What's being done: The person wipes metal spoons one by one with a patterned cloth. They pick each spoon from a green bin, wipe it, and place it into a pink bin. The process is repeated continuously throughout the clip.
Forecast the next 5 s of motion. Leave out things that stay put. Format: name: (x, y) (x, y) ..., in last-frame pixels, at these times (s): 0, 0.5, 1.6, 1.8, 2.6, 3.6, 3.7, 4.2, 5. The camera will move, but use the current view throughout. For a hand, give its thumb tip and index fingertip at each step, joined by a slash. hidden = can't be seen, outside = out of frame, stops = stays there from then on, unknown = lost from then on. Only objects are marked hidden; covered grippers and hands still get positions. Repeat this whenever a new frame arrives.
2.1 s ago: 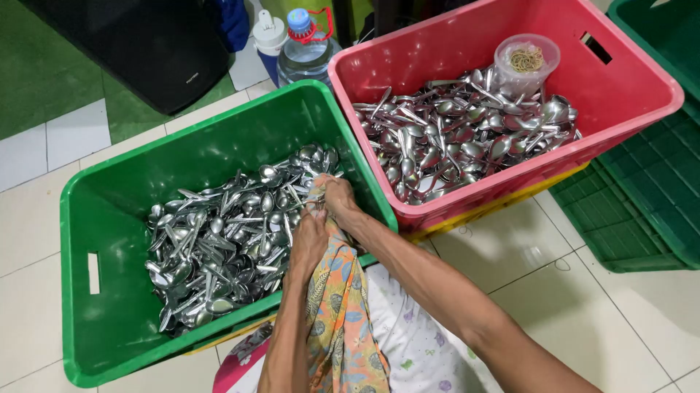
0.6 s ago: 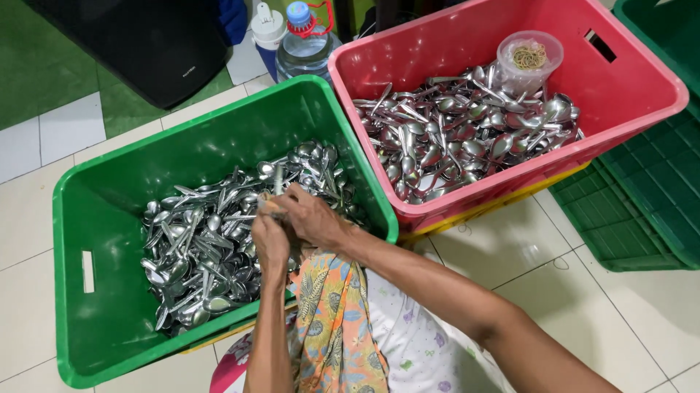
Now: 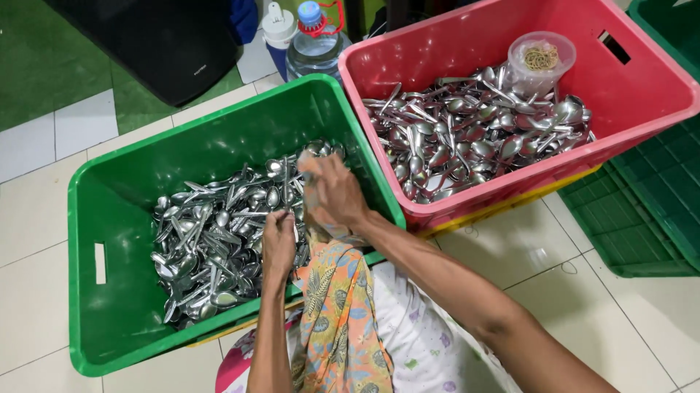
orange patterned cloth: (337, 297) (334, 300) (333, 295) (334, 298) (333, 306) (323, 274) (327, 276) (328, 279) (330, 270)
metal spoon: (287, 191) (299, 206) (282, 186) (277, 206) (259, 199) (211, 143) (222, 142) (289, 190) (307, 212)
left hand: (287, 219)/(290, 216) (286, 224)/(293, 226) (278, 224)/(282, 225) (290, 232)/(295, 221) (269, 231)/(279, 235) (224, 180)/(239, 189) (231, 177)/(245, 184) (284, 204)/(292, 209) (311, 205)/(318, 200)
right hand: (321, 179)/(313, 167) (310, 178)/(307, 165) (280, 184)/(277, 202) (290, 189)/(293, 209) (288, 240)/(292, 239) (315, 226)/(313, 230) (305, 203)/(292, 211) (310, 186)/(309, 188) (317, 182)/(318, 187)

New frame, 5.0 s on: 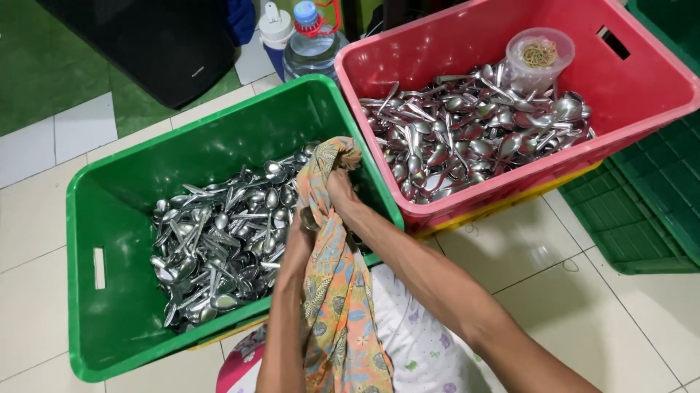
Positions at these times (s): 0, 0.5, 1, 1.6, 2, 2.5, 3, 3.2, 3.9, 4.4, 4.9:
orange patterned cloth: (334, 275) (336, 277) (343, 281) (342, 286) (342, 289) (341, 287) (335, 305) (333, 306) (338, 305) (338, 304) (334, 313)
metal spoon: (311, 216) hidden hidden (315, 227) (317, 223) (300, 225) (270, 192) (253, 197) (264, 202) (283, 223) (266, 231)
left hand: (315, 210)/(321, 204) (288, 205)/(294, 217) (276, 205)/(300, 193) (323, 230)/(315, 196) (309, 219)/(318, 194) (293, 219)/(280, 197) (262, 200)/(274, 203) (241, 200)/(267, 200) (261, 229)/(269, 228) (283, 244)/(294, 244) (281, 257)/(288, 255)
right hand: (320, 186)/(321, 190) (374, 202)/(375, 201) (385, 201)/(389, 196) (379, 229)/(386, 216) (383, 254)/(394, 236) (294, 215)/(311, 193) (294, 231)/(297, 227) (296, 243)/(309, 244) (305, 222)/(304, 207) (303, 202)/(308, 198) (282, 215)/(277, 209)

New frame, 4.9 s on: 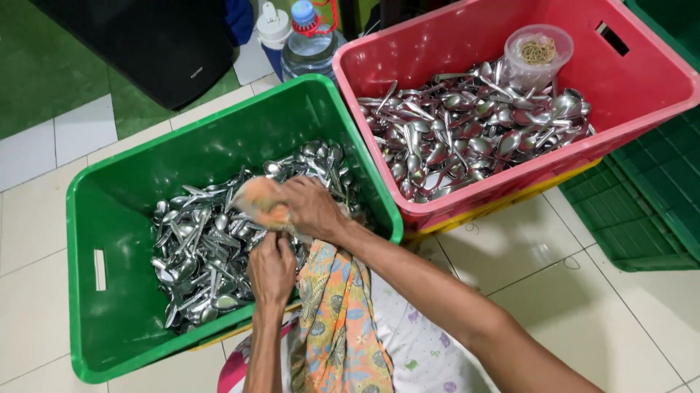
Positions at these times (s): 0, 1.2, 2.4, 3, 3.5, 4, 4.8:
orange patterned cloth: (331, 297) (332, 297) (334, 293) (334, 294) (334, 294) (332, 285) (334, 280)
metal spoon: (266, 218) (254, 241) (539, 126) stops
left hand: (280, 243)/(287, 242) (250, 241)/(255, 232) (238, 173)/(253, 157) (245, 182)/(257, 179) (274, 184)/(287, 179) (210, 270)/(176, 258) (192, 265)/(182, 267)
right hand: (281, 202)/(276, 196) (298, 209)/(306, 206) (300, 211)/(305, 211) (299, 209)/(298, 199) (308, 194)/(312, 183) (296, 206)/(305, 199) (296, 209)/(304, 205)

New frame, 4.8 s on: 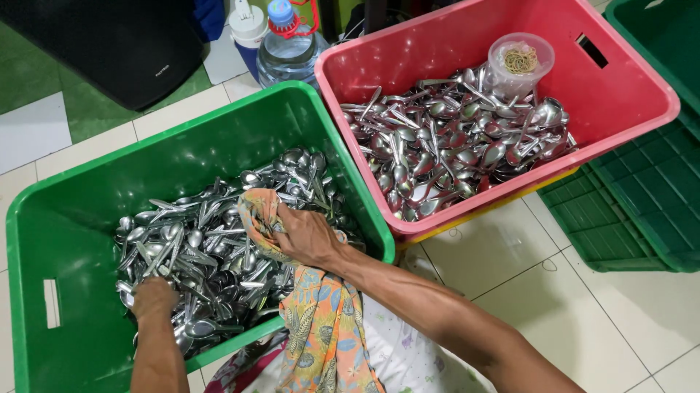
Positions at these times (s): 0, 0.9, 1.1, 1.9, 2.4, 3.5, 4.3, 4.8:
orange patterned cloth: (319, 306) (321, 312) (321, 312) (324, 311) (322, 312) (323, 319) (322, 314) (322, 320)
metal spoon: (151, 286) (244, 227) (253, 233) (252, 232) (248, 234) (257, 250) (250, 231) (245, 234)
left hand: (160, 284)/(148, 287) (242, 240)/(257, 246) (248, 246)/(264, 255) (251, 253)/(259, 254) (243, 256)/(252, 248) (279, 261)/(282, 266) (263, 257)/(239, 254) unknown
right hand: (275, 229)/(284, 225) (275, 221)/(277, 207) (273, 216)/(270, 204) (280, 202)/(280, 188) (278, 226)/(274, 205) (281, 240)/(272, 221) (268, 236)/(276, 207) (287, 236)/(276, 219)

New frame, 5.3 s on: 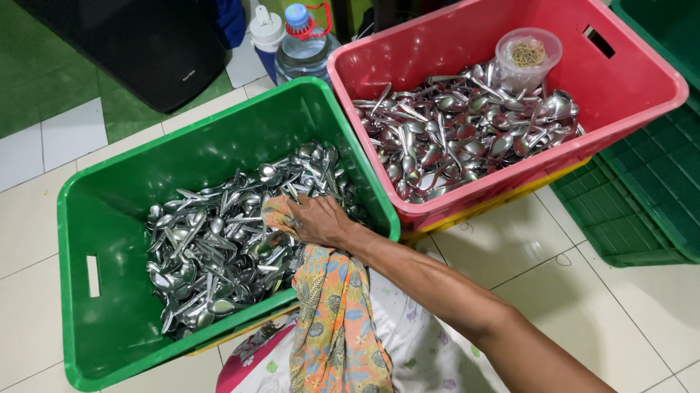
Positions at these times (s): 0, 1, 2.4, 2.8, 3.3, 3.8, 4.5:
metal spoon: (264, 219) (275, 208) (252, 223) (252, 224) (220, 222) (260, 224) (277, 223)
left hand: outside (292, 209)/(290, 210) (257, 225)/(274, 233) (250, 219)/(263, 228) (198, 216)/(223, 211) (254, 222)/(264, 220) (287, 233)/(300, 242)
right hand: (300, 224)/(291, 208) (303, 206)/(300, 184) (281, 223)/(282, 215) (279, 220)/(286, 216) (292, 216)/(297, 213) (302, 210)/(301, 198) (294, 202)/(285, 190)

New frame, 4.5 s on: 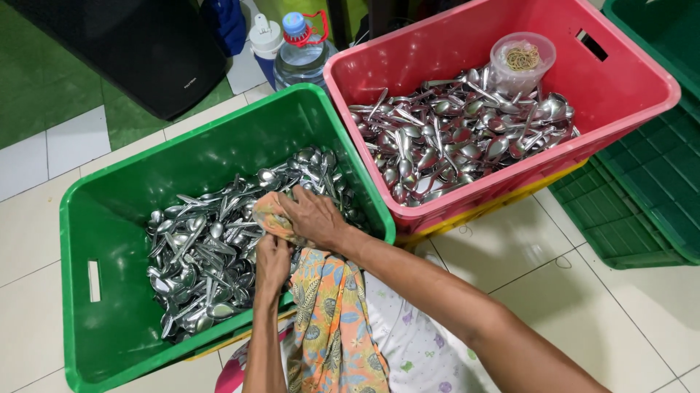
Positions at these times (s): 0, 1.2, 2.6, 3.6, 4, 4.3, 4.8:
metal spoon: (272, 227) (270, 223) (290, 228) (294, 215) (269, 202) (284, 208) (297, 185)
left hand: (283, 237)/(296, 246) (275, 237)/(284, 239) (300, 233)/(312, 246) (286, 230)/(298, 239) (278, 222)/(290, 233) (285, 224)/(295, 221) (283, 213)/(272, 212)
right hand: (290, 206)/(280, 194) (282, 212)/(282, 201) (311, 165)/(301, 184) (298, 179)/(293, 163) (283, 222)/(280, 221) (286, 200)/(291, 207) (282, 194)/(297, 212)

